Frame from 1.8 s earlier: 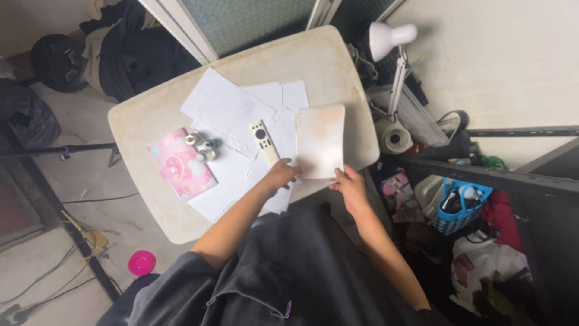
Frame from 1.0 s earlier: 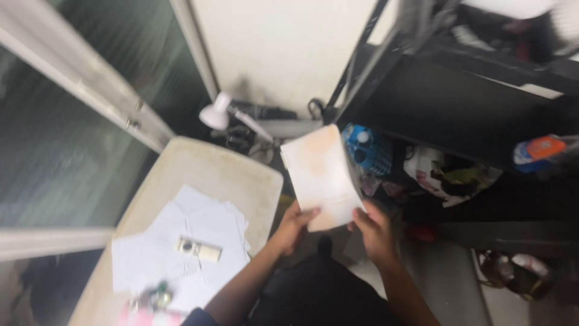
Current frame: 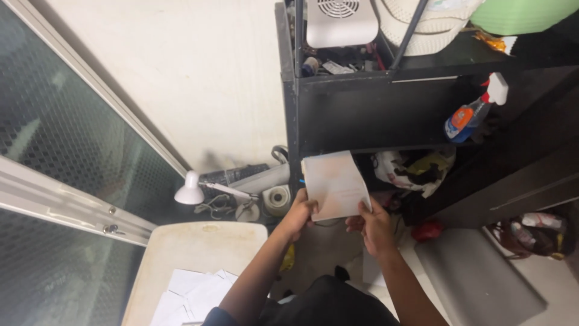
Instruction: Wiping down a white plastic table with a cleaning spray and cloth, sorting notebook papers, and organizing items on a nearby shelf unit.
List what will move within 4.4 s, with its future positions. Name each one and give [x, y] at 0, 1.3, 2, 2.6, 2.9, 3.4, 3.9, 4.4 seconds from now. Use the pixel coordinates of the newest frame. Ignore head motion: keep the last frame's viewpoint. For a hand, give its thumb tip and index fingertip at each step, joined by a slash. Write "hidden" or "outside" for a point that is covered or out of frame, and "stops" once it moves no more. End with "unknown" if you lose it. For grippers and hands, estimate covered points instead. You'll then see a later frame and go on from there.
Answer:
peach spiral notebook: [336, 186] [342, 145] [366, 151] stops
left hand: [316, 207]/[318, 192] [335, 192]/[331, 179] [322, 268]/[329, 261] outside outside outside outside outside
right hand: [361, 202]/[355, 193] [360, 174]/[355, 168] [362, 185]/[360, 179] outside/[281, 320] outside outside outside outside

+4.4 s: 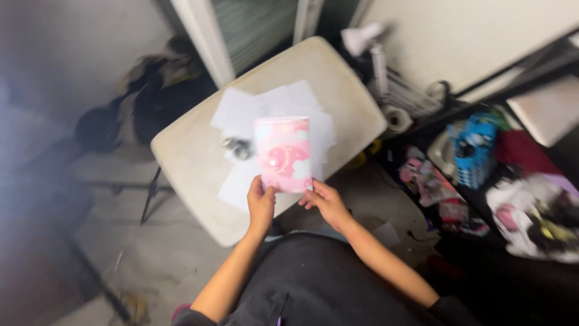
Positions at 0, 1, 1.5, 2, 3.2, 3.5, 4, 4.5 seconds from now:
pink patterned notebook: [284, 154] [562, 117] outside outside outside stops
small clear bottle with dark cap: [241, 154] [241, 154] [241, 154] [241, 154] [241, 154] [241, 154] [237, 165] [237, 171]
left hand: [273, 187]/[273, 177] [527, 143]/[524, 117] [569, 128]/[555, 102] [558, 126]/[542, 102] [352, 191]/[352, 185] [289, 190]/[289, 183] [231, 164]/[221, 155] [223, 167]/[217, 161]
right hand: [306, 192]/[299, 185] [570, 157]/[556, 151] outside outside [380, 183]/[370, 175] [328, 189]/[320, 183] [255, 157]/[253, 154] [223, 153]/[221, 145]

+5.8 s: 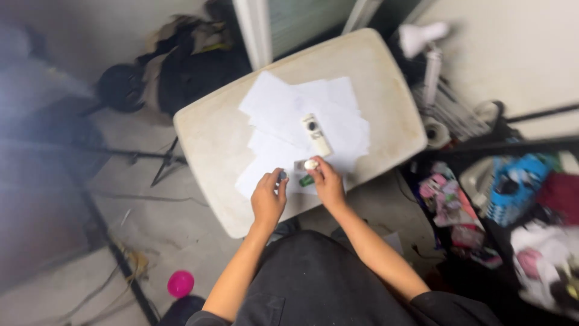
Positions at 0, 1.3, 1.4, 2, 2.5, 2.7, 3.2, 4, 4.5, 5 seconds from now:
small bottle with white cap: [306, 165] outside outside outside outside stops
small green bottle: [307, 180] outside outside outside outside outside outside outside stops
small clear bottle with dark cap: [282, 177] [563, 215] [570, 216] outside outside outside outside outside outside outside
left hand: [286, 179]/[281, 170] outside outside outside outside outside outside outside outside outside
right hand: [311, 170]/[314, 159] outside outside outside outside outside outside outside outside outside

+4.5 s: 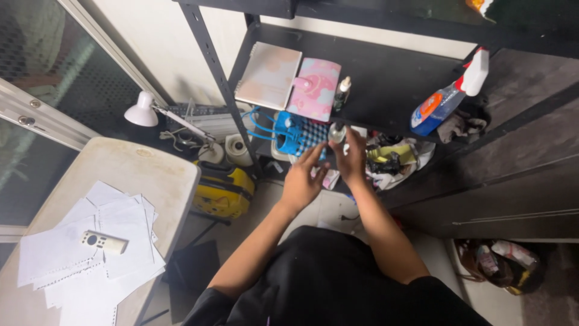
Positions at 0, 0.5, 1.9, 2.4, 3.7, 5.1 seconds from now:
small clear bottle with dark cap: [337, 135] [337, 112] [342, 107] [342, 107] hidden hidden
white remote control: [104, 243] [104, 243] [104, 243] [104, 243] [104, 243] [134, 198]
left hand: [329, 165]/[323, 139] [323, 177]/[325, 157] [314, 196]/[318, 183] [291, 251]/[293, 240] [117, 319]/[119, 310] [105, 277]/[99, 282]
right hand: [329, 143]/[341, 124] [329, 118]/[342, 104] [345, 137]/[355, 122] [302, 221]/[296, 215] [151, 296]/[153, 286] [164, 204]/[164, 198]

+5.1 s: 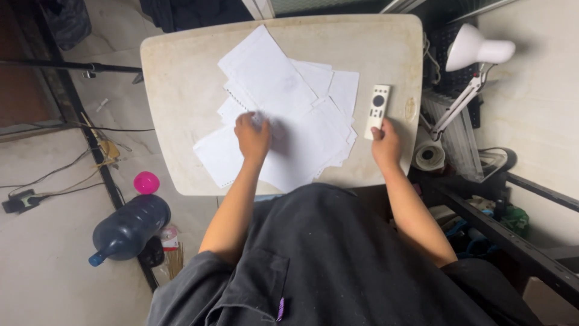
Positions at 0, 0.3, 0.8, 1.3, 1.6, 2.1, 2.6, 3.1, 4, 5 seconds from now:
white remote control: [377, 111] [383, 118] [386, 128] stops
bunch of white notebook papers: [268, 76] [268, 76] [268, 94] [267, 147] [273, 162] [314, 148] [311, 144] [307, 145] [302, 150] [260, 191]
left hand: [268, 123]/[257, 115] [269, 112]/[236, 105] [258, 118]/[252, 107] [242, 151]/[239, 134] [251, 161]/[247, 136] [283, 151]/[278, 122] [244, 158]/[226, 132] [244, 162]/[232, 147] [261, 157]/[257, 151] [244, 184]/[258, 167]
right hand: [372, 129]/[378, 119] [377, 139]/[389, 126] [363, 164]/[370, 156] [331, 159]/[346, 146] [335, 151]/[359, 136] [344, 167]/[344, 155] [333, 170]/[337, 157] [323, 164]/[331, 153] [314, 168]/[315, 158] [277, 189]/[280, 162]

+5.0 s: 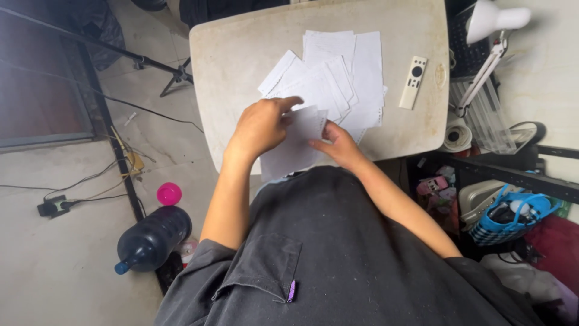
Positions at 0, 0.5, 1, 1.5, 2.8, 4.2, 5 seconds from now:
bunch of white notebook papers: [294, 143] [341, 135] [335, 130] [332, 127] [323, 130] [342, 121] [377, 123]
left hand: [285, 120]/[299, 104] [283, 114]/[276, 95] [295, 135]/[288, 118] [296, 128]/[287, 115] [310, 136]/[307, 116] [321, 106]/[319, 92] [305, 116]/[299, 89]
right hand: [310, 145]/[312, 120] [354, 148]/[353, 138] [351, 146]/[349, 139] [345, 141]/[341, 137] [338, 144]/[339, 141] [353, 130]/[353, 122] [393, 133]/[389, 126]

